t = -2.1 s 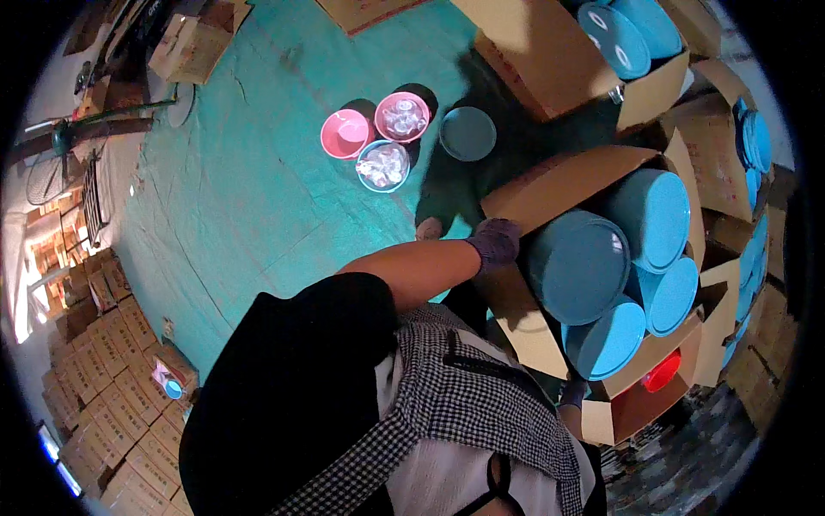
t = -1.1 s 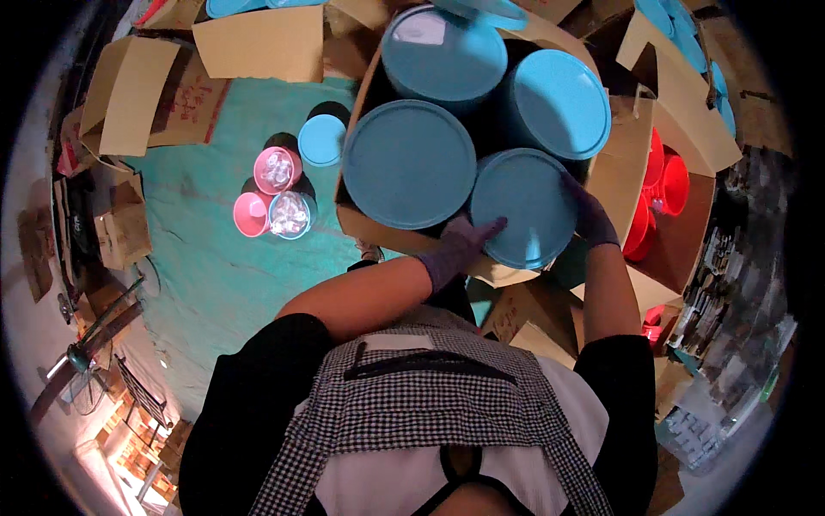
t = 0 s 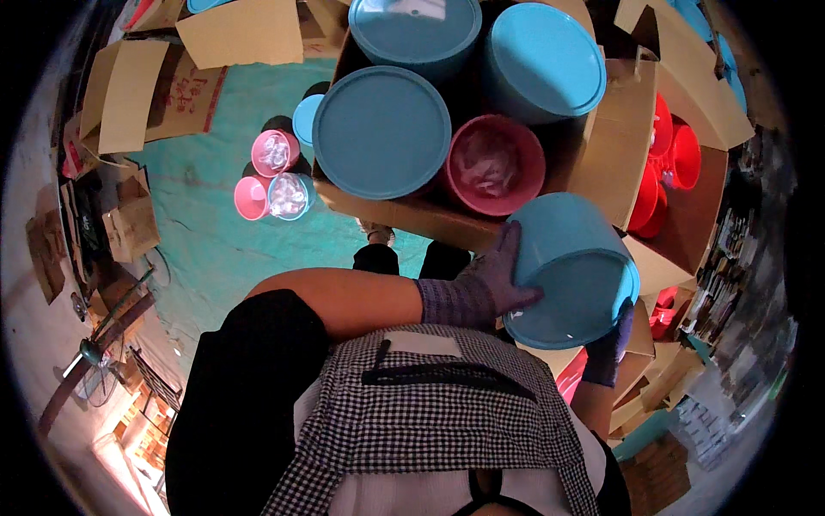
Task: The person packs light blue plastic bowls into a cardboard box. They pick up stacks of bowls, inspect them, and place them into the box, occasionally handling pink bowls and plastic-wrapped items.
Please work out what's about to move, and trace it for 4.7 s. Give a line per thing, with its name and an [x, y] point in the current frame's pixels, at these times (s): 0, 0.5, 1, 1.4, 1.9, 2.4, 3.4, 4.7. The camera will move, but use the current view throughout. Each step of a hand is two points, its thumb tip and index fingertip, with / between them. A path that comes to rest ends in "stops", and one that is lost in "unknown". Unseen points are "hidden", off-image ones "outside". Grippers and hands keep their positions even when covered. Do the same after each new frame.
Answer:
stack of light blue plastic lids: [569, 273] [552, 255] [607, 77] [510, 41] [510, 31] stops
plastic bag of white and pink parts: [487, 164] [487, 164] [487, 164] [487, 164] [487, 167] [489, 171] outside [244, 217]
plastic bag of white and pink parts: [286, 196] [286, 196] [286, 196] [286, 196] [286, 196] [286, 196] hidden [267, 203]
left hand: [532, 295]/[509, 220] [524, 257]/[502, 201] [533, 46]/[520, 33] [445, 12]/[444, 1] [349, 85]/[349, 56] [320, 248]/[315, 217] [348, 242]/[366, 215] [310, 207]/[300, 200]
right hand: [631, 301]/[606, 288] [608, 280]/[586, 265] [680, 93]/[647, 74] [606, 75]/[584, 60] [488, 178]/[490, 162] [491, 181]/[491, 167] unknown

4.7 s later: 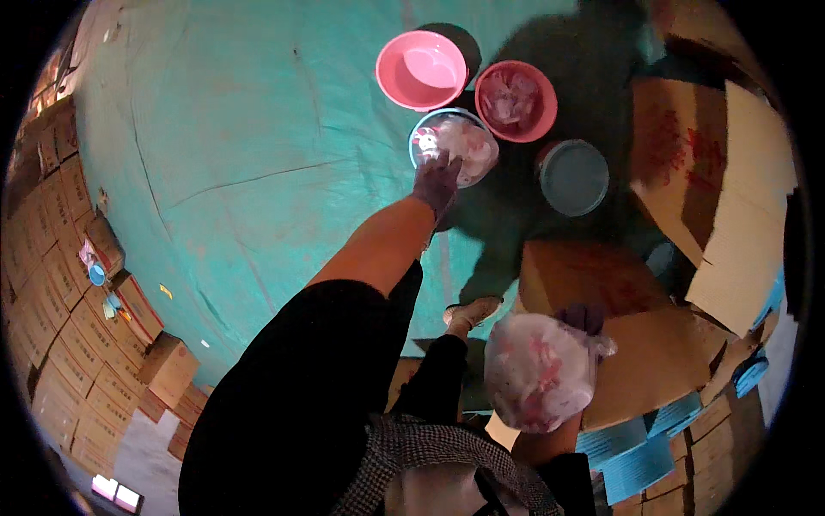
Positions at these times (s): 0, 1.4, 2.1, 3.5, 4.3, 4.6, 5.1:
stack of light blue plastic lids: [637, 467] [637, 467] [637, 467] [637, 467] [649, 472] [651, 478] [657, 475]
plastic bag of white and pink parts: [541, 370] [561, 393] [616, 482] [576, 448] [570, 457] stops
plastic bag of white and pink parts: [458, 148] [494, 155] outside hidden hidden hidden hidden
left hand: [450, 185]/[453, 161] [469, 198]/[476, 174] outside/[428, 464] unknown
right hand: [601, 348]/[589, 333] [588, 356]/[575, 344] [699, 357]/[700, 349] [573, 429]/[573, 422] [618, 513]/[623, 481] [624, 514]/[628, 478] [628, 497]/[629, 476]

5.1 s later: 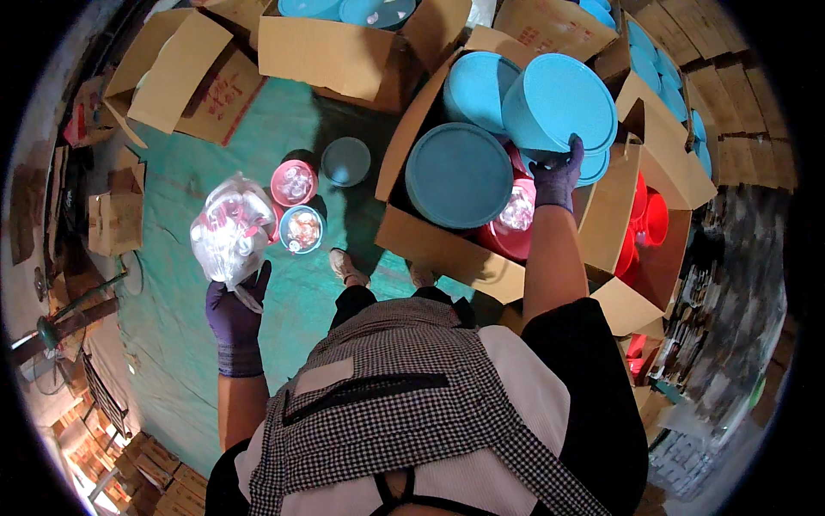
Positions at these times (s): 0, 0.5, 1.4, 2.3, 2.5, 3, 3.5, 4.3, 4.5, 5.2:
stack of light blue plastic lids: [561, 107] [572, 163] [551, 223] [538, 213] stops
plastic bag of white and pink parts: [233, 232] [234, 232] [284, 202] [254, 221] [259, 236] [227, 254] [207, 202] outside outside outside
left hand: [217, 278]/[226, 246] [216, 277]/[227, 245] [248, 241]/[269, 212] [224, 263]/[244, 238] [248, 278]/[253, 262] [211, 281]/[218, 274] [190, 236]/[195, 226] outside outside outside
right hand: [575, 141]/[570, 143] [588, 209]/[577, 198] [569, 263]/[559, 254] [560, 255]/[573, 249] [497, 211]/[516, 181] [429, 183]/[438, 164] [436, 185]/[441, 170] [488, 44]/[492, 47] [479, 78]/[483, 86] [468, 114]/[469, 121]

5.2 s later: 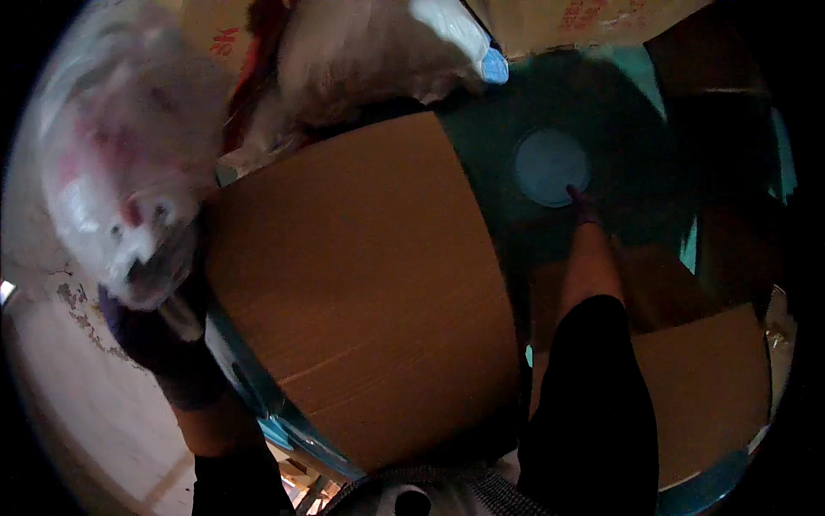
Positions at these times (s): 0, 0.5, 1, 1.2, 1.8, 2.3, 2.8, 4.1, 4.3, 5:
pair of light blue plastic lids: [552, 168] [550, 168] [521, 214] [521, 212] [521, 212] [515, 135] [268, 464] outside outside outside
plastic bag of white and pink parts: [129, 155] [86, 237] [86, 239] [78, 256] [229, 186] [146, 351] outside [440, 472] [421, 467] outside
left hand: [109, 280]/[128, 226] [102, 301]/[119, 247] [120, 300]/[139, 249] [119, 299]/[139, 250] [142, 308]/[162, 254] [135, 412]/[137, 378] outside [448, 474]/[453, 466] [444, 474]/[448, 467] outside
right hand: [560, 187]/[565, 187] [553, 199]/[567, 186] [500, 233]/[514, 214] [539, 209]/[561, 200] [533, 196]/[545, 186] [542, 85]/[549, 69] unknown

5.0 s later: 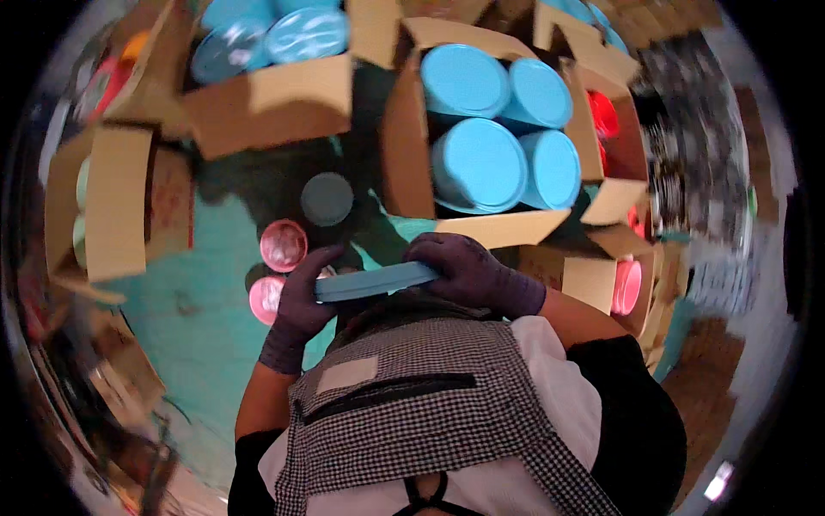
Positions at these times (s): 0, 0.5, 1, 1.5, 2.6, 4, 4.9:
stack of light blue plastic lids: [548, 169] [548, 169] [538, 171] [527, 168] [625, 183] [633, 181] [650, 190]
pair of light blue plastic lids: [376, 281] [564, 189] [537, 171] [528, 168] [625, 172] [629, 190] [645, 190]
left hand: [354, 301]/[339, 257] [539, 213]/[551, 189] [527, 201]/[541, 178] [530, 150]/[509, 123] unknown
right hand: [431, 292]/[416, 260] [561, 206]/[558, 199] [554, 185]/[545, 180] [559, 182]/[542, 176] [644, 209]/[635, 186] [668, 202]/[662, 160] [677, 225]/[678, 179]

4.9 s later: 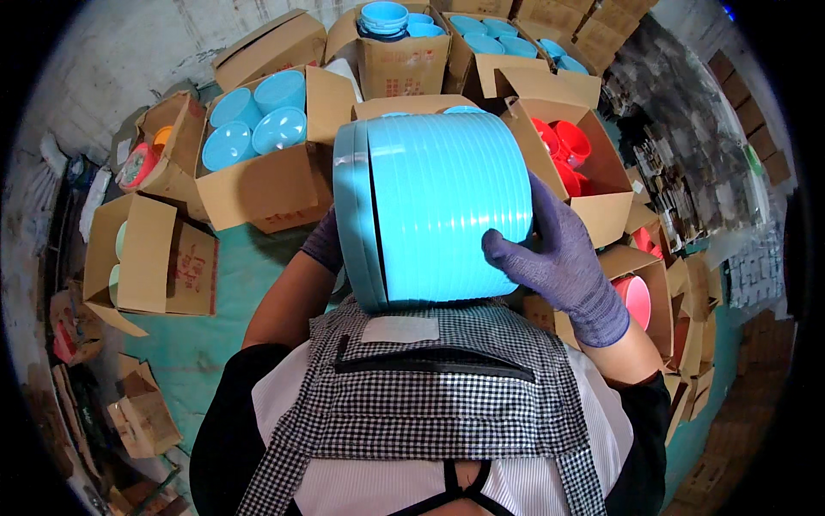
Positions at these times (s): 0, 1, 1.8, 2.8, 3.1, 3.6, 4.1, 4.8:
stack of light blue plastic lids: [438, 209] [448, 204] [455, 206] [453, 213] [456, 215] [447, 215] [450, 246] [470, 211]
pair of light blue plastic lids: [357, 217] [373, 213] [391, 211] [396, 217] [401, 218] [400, 219] [437, 242] [471, 212]
right hand: [492, 243]/[508, 163] [487, 244]/[530, 155] [490, 246]/[546, 155] [477, 261]/[551, 166] [474, 270]/[556, 169] [470, 263]/[551, 167] [518, 243]/[511, 236] [518, 202]/[496, 208]

